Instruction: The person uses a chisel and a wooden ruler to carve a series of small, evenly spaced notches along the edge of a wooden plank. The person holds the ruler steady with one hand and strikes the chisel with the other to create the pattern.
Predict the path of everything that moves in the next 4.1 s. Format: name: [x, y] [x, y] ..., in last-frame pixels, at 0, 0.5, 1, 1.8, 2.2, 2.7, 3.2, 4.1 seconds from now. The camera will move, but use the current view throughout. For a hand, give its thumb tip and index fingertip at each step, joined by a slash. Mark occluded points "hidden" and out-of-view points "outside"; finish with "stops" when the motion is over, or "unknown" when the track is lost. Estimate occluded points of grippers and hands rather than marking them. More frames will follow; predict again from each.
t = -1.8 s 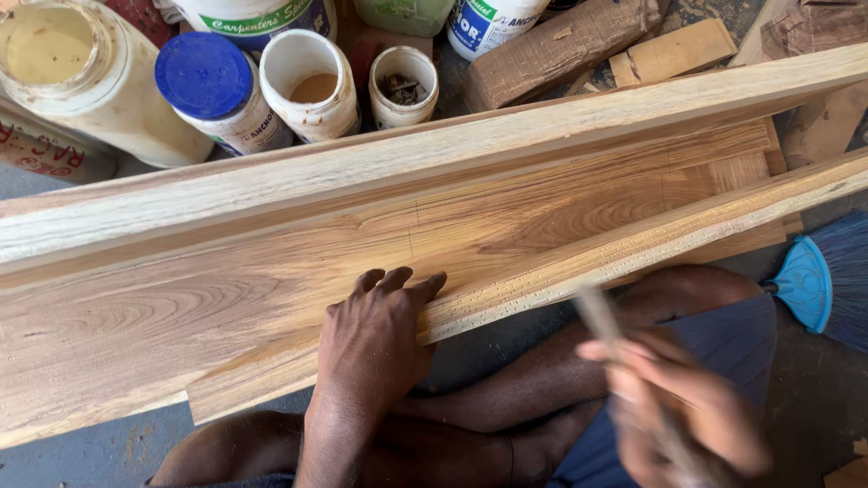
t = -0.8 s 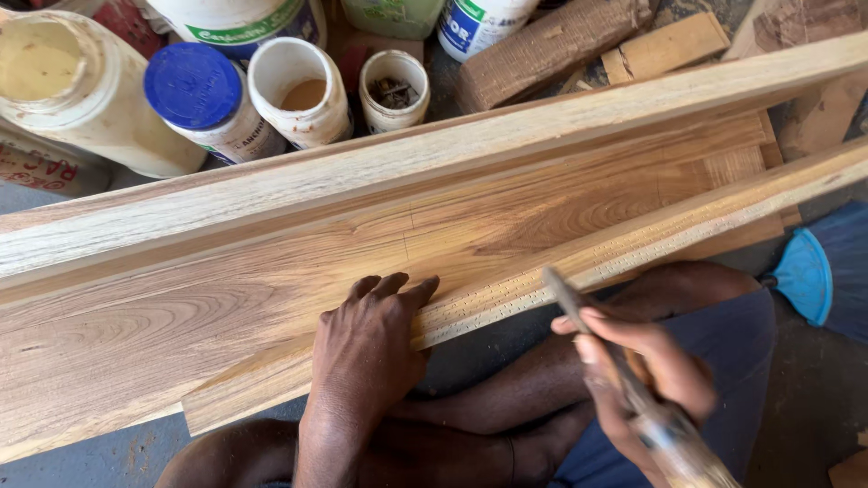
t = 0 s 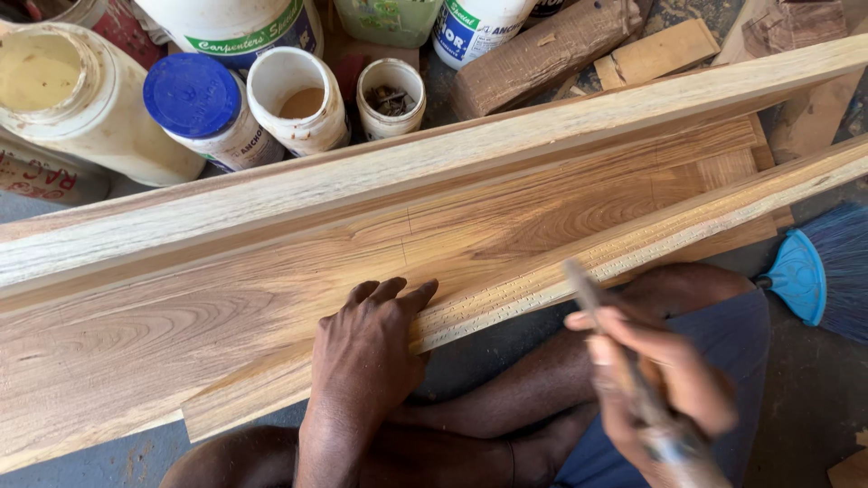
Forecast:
wood-handled chisel: [651, 404] [659, 390] [632, 392] [636, 401] [639, 394] [662, 399] [660, 391] [693, 409]
narrow wooden plank: [529, 287] [532, 283] [533, 281] [536, 280] [537, 279] [536, 283] [540, 281] [552, 274]
left hand: [409, 353]/[432, 272] [414, 351]/[432, 274] [409, 351]/[431, 272] [413, 350]/[426, 271] [414, 350]/[425, 270] [412, 349]/[428, 270] [413, 349]/[429, 269] [522, 322]/[535, 239]
right hand: [598, 332]/[615, 307] [598, 311]/[594, 295] [574, 341]/[576, 312] [584, 352]/[582, 321] [587, 354]/[587, 319] [606, 343]/[624, 302] [582, 335]/[602, 285] [637, 355]/[650, 324]

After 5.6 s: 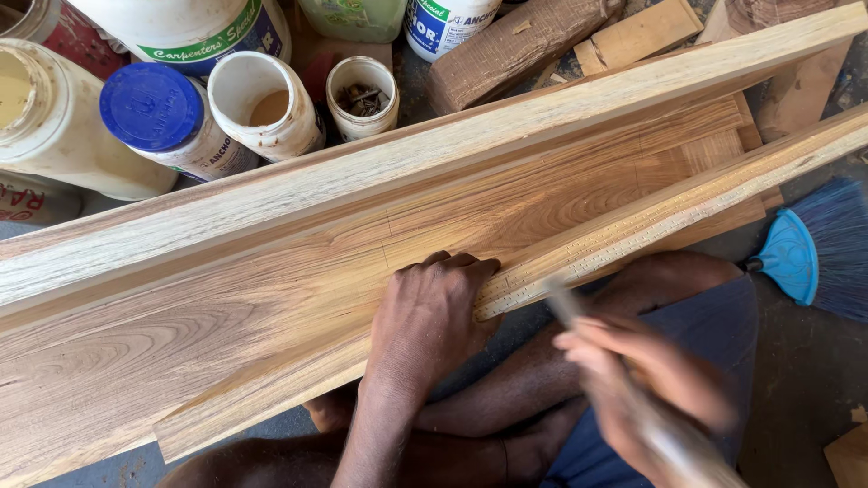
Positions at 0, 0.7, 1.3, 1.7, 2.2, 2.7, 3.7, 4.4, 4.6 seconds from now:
wood-handled chisel: [640, 404] [639, 402] [648, 402] [653, 396] [650, 392] [637, 378] [687, 396] [686, 400] [649, 394]
left hand: [493, 325]/[489, 261] [499, 322]/[501, 260] [488, 284]/[491, 270] [516, 316]/[488, 264] [511, 328]/[497, 270] [502, 323]/[493, 269] stops
right hand: [582, 342]/[586, 315] [590, 357]/[598, 324] [595, 337]/[599, 314] [600, 339]/[607, 310] [603, 308]/[572, 306] [580, 333]/[580, 302] [640, 353]/[638, 308] [664, 330]/[620, 326] [598, 358]/[591, 316]

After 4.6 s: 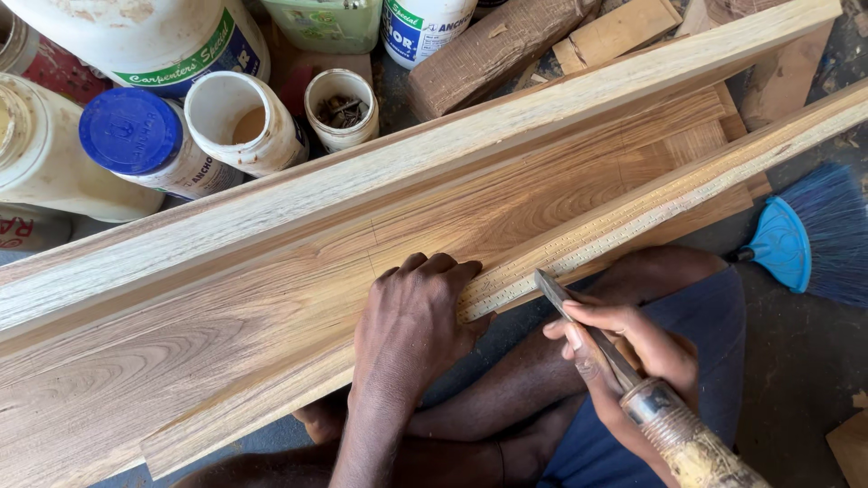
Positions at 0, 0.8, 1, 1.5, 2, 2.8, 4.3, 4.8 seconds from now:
wood-handled chisel: [637, 389] [636, 377] [652, 380] [634, 369] [648, 367] [670, 396] [676, 377] [649, 373]
right hand: [586, 355]/[578, 314] [575, 329]/[573, 295] [588, 330]/[590, 294] [563, 315]/[564, 279] [576, 305]/[578, 268] [625, 313]/[588, 311] [630, 333]/[640, 298] [580, 315]/[580, 283]

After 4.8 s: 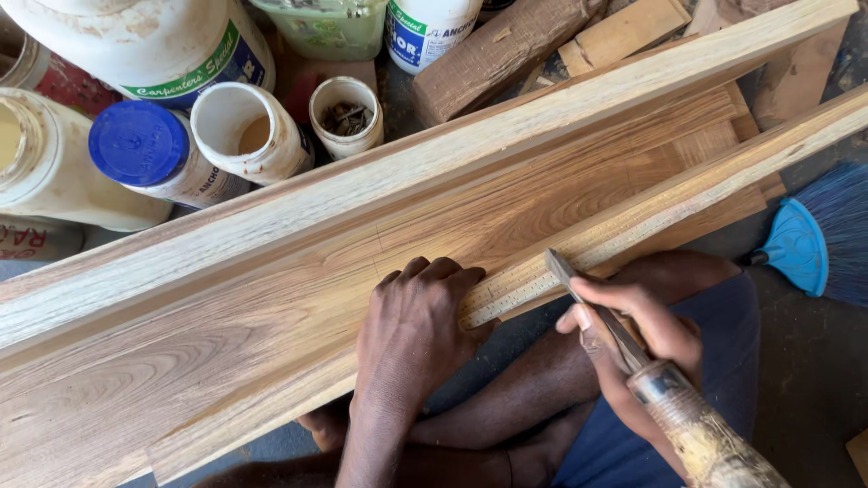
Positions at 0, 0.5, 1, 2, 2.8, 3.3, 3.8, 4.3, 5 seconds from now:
wood-handled chisel: [650, 375] [654, 369] [680, 376] [720, 277] [629, 382] [476, 450] [419, 446] [419, 472] [477, 457]
narrow wooden plank: [515, 281] [516, 276] [518, 278] [556, 310] [514, 320] [464, 324] [427, 333] [443, 340] [442, 345]
left hand: [491, 327]/[477, 274] [492, 327]/[478, 276] [499, 325]/[482, 271] [486, 376]/[496, 359] [193, 359]/[257, 364] [188, 304]/[252, 327] [221, 287]/[274, 313] [256, 278]/[289, 293] [239, 286]/[280, 294]
right hand: [580, 317]/[579, 285] [589, 313]/[586, 275] [635, 323]/[649, 290] [718, 291]/[663, 288] [609, 356]/[604, 329] [427, 389]/[429, 354] [388, 418]/[387, 386] [400, 452]/[404, 447] [480, 467]/[464, 416]

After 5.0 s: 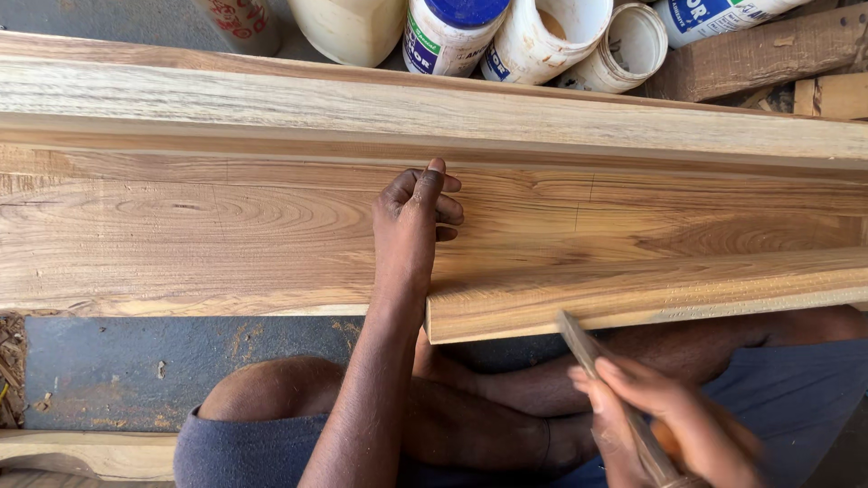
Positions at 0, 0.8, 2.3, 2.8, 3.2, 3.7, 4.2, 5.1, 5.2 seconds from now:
wood-handled chisel: [627, 411] [634, 413] [682, 442] [650, 427] [644, 431] [693, 433] [654, 439] [653, 422] [665, 415]
left hand: [437, 163]/[454, 188] [449, 166]/[460, 191] [461, 164]/[464, 183] [462, 164]/[465, 186] [460, 161]/[464, 183] [449, 203]/[457, 170] [465, 195]/[456, 171] stops
right hand: [630, 420]/[615, 370] [598, 380]/[604, 354] [650, 430]/[670, 396] [607, 385]/[618, 352] [613, 405]/[614, 371] [684, 411]/[640, 362] [607, 393]/[616, 354] [603, 375]/[614, 343] [624, 359]/[605, 325]

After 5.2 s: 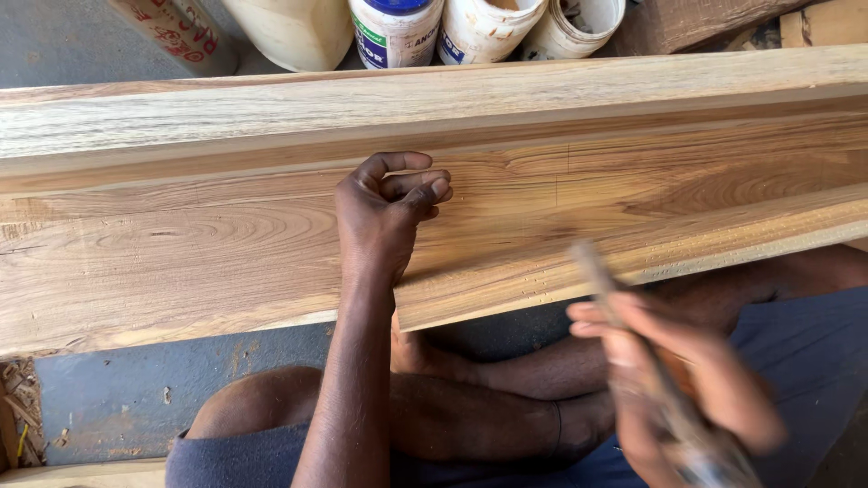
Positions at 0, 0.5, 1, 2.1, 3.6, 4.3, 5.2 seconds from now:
wood-handled chisel: [662, 380] [684, 378] [649, 396] [654, 405] [661, 384] [712, 371] [663, 402]
left hand: [443, 180]/[428, 159] [442, 179]/[429, 156] [440, 184]/[430, 163] [446, 188]/[437, 173] [437, 173]/[437, 174] [426, 169]/[426, 186] [428, 159]/[427, 169]
right hand: [614, 325]/[592, 292] [624, 308]/[599, 289] [612, 365]/[609, 325] [618, 386]/[618, 344] [608, 340]/[611, 301] [727, 333]/[665, 329] [633, 375]/[616, 339]

